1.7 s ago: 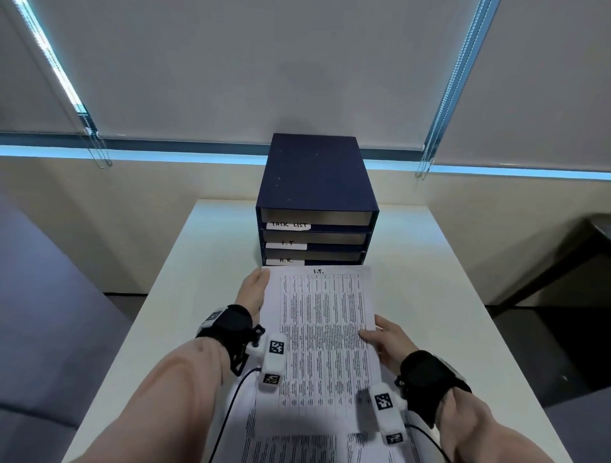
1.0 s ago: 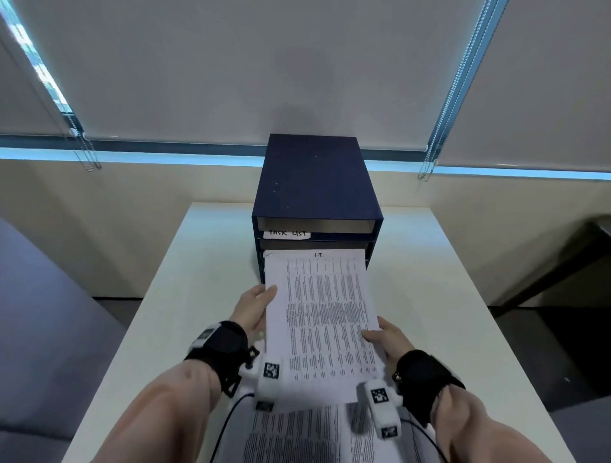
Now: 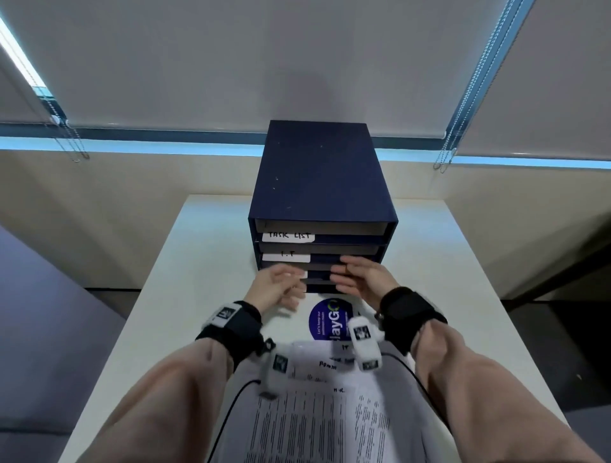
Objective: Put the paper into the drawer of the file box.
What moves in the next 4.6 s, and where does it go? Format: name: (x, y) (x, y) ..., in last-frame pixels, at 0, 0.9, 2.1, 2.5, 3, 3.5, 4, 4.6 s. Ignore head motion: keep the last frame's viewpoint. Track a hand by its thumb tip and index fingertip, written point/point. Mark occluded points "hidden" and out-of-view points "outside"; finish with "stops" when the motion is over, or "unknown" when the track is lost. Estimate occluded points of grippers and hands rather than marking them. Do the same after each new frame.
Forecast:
printed sheet marked H.R.: (299, 430) (312, 366) (316, 299) (317, 282) hidden hidden hidden hidden
printed sheet marked Admin: (363, 396) (363, 396) (363, 396) (363, 396) (363, 396) outside (325, 462) (321, 370)
left hand: (298, 278)/(302, 277) (279, 302)/(281, 296) (282, 316)/(288, 318) (283, 280)/(282, 279) (312, 366)/(312, 354) (294, 324)/(293, 324) (264, 294)/(280, 291) (275, 328)/(277, 335)
right hand: (347, 270)/(339, 262) (363, 384)/(357, 363) (359, 299)/(359, 287) (352, 282)/(355, 285) (369, 322)/(359, 316) (378, 358)/(389, 337) (371, 367)/(362, 352) (356, 369)/(368, 353)

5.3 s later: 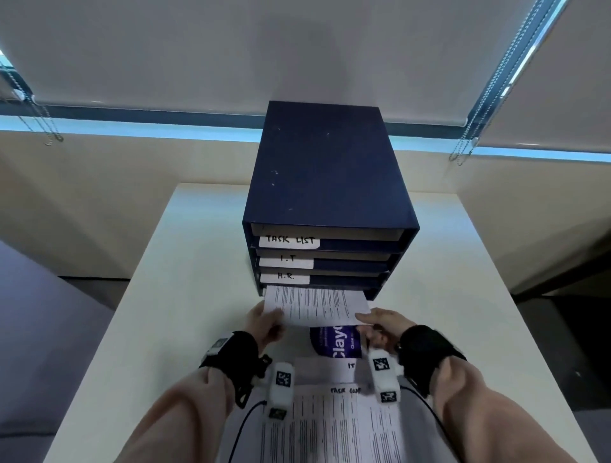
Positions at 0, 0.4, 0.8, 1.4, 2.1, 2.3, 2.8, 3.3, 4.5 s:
printed sheet marked Task List: (315, 430) (315, 430) (315, 430) (306, 407) (316, 345) (317, 344) (327, 258) hidden hidden
printed sheet marked I.T.: hidden hidden hidden hidden outside outside outside outside (334, 445)
left hand: (279, 315)/(280, 310) (297, 317)/(299, 318) (269, 424)/(266, 383) (280, 371)/(269, 379) (284, 293)/(284, 300) (283, 295)/(284, 299) (290, 315)/(299, 303) (287, 250)/(284, 239) (272, 318)/(288, 314)
right hand: (355, 319)/(364, 319) (356, 302)/(353, 297) (379, 344)/(371, 329) (387, 386)/(377, 372) (373, 409)/(365, 385) (373, 408)/(376, 370) (391, 279)/(383, 267) (373, 251)/(376, 240) (378, 400)/(372, 380)

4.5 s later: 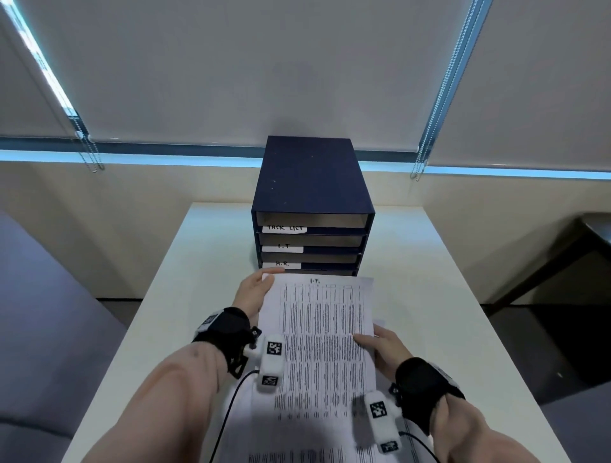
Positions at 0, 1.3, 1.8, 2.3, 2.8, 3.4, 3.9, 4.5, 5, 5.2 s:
printed sheet marked I.T.: (317, 351) (313, 261) hidden hidden hidden hidden hidden hidden hidden hidden
printed sheet marked H.R.: (291, 456) (291, 456) (291, 456) (291, 456) (307, 340) (305, 332) (311, 280) hidden hidden hidden
left hand: (273, 277)/(284, 273) (279, 275)/(283, 269) (277, 250)/(282, 246) (257, 337)/(253, 337) (257, 281)/(246, 281) (256, 280)/(261, 277) (277, 290)/(284, 294) (279, 266)/(284, 265) (276, 364)/(276, 347) (284, 346)/(278, 343)
right hand: (352, 338)/(349, 330) (344, 256)/(344, 250) (336, 246)/(335, 240) (365, 359)/(360, 361) (344, 351)/(339, 338) (348, 352)/(346, 333) (344, 279)/(352, 271) (337, 267)/(334, 262) (377, 359)/(367, 356) (369, 360)/(372, 346)

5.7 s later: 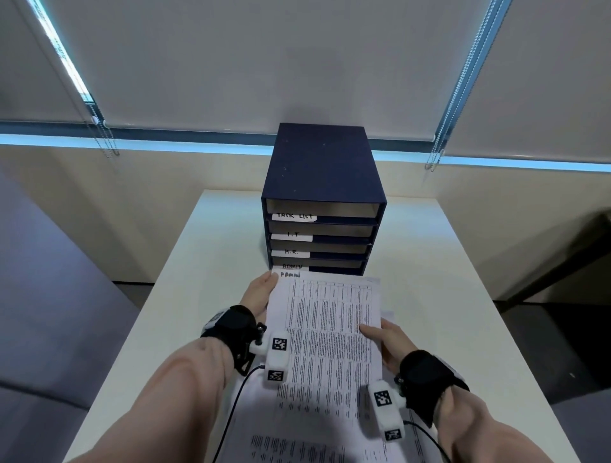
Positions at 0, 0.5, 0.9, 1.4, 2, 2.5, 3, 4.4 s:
printed sheet marked Admin: (323, 348) (317, 340) (319, 300) (316, 280) hidden hidden hidden hidden
printed sheet marked Task List: (286, 451) (286, 451) (286, 451) (286, 451) (286, 451) (315, 340) (315, 338) hidden
left hand: (275, 276)/(284, 280) (265, 283)/(271, 290) (283, 296)/(289, 300) (288, 271)/(290, 270) (279, 335)/(279, 318) (274, 278)/(281, 272) (270, 274)/(279, 273) (305, 253)/(307, 254)
right hand: (359, 328)/(356, 319) (359, 343)/(361, 327) (352, 301)/(352, 294) (345, 280)/(345, 278) (368, 324)/(361, 323) (350, 340)/(351, 330) (354, 340)/(347, 327) (351, 241)/(341, 236)

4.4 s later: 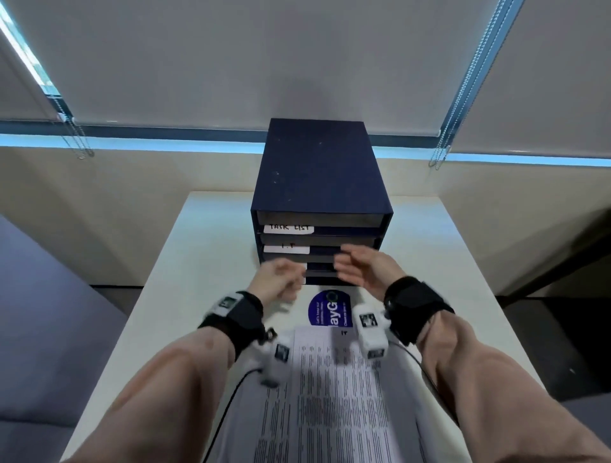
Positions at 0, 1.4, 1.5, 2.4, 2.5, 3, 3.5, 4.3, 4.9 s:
printed sheet marked IT: (339, 406) (316, 347) (313, 344) (315, 246) hidden hidden hidden hidden hidden
printed sheet marked H.R.: hidden (303, 432) (303, 432) (303, 432) (303, 432) (303, 432) (301, 384) (315, 357) (318, 294)
left hand: (301, 270)/(304, 270) (251, 272)/(257, 271) (254, 262)/(262, 265) (281, 254)/(282, 253) (282, 247)/(280, 242) (267, 401)/(263, 375) (279, 327)/(275, 321) (268, 297)/(270, 293) (284, 302)/(290, 305)
right hand: (353, 255)/(341, 249) (363, 358)/(362, 339) (366, 362)/(368, 340) (356, 256)/(356, 252) (350, 249)/(348, 241) (372, 355)/(362, 355) (353, 380)/(357, 359) (369, 378)/(358, 362) (355, 284)/(354, 275)

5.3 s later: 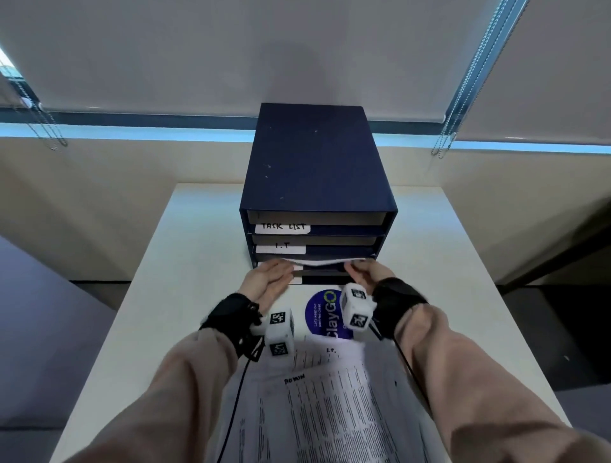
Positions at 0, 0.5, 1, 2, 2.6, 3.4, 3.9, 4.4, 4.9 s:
printed sheet marked Admin: (332, 420) (332, 420) (343, 444) (317, 364) (318, 302) hidden hidden hidden hidden
printed sheet marked Task List: hidden hidden hidden (308, 447) (308, 447) (308, 447) (297, 411) (311, 364) (309, 329)
left hand: (285, 274)/(285, 265) (283, 397)/(277, 373) (286, 408)/(289, 388) (252, 303)/(245, 297) (275, 321)/(281, 322) (292, 330)/(290, 335) (278, 352)/(277, 334) (262, 307)/(273, 305) (257, 274)/(257, 273)
right hand: (356, 266)/(355, 261) (363, 342)/(353, 340) (392, 376)/(379, 366) (359, 382)/(356, 366) (350, 301)/(356, 292) (353, 295)/(344, 293) (368, 381)/(372, 363) (362, 374)/(358, 359) (369, 369)/(364, 351)

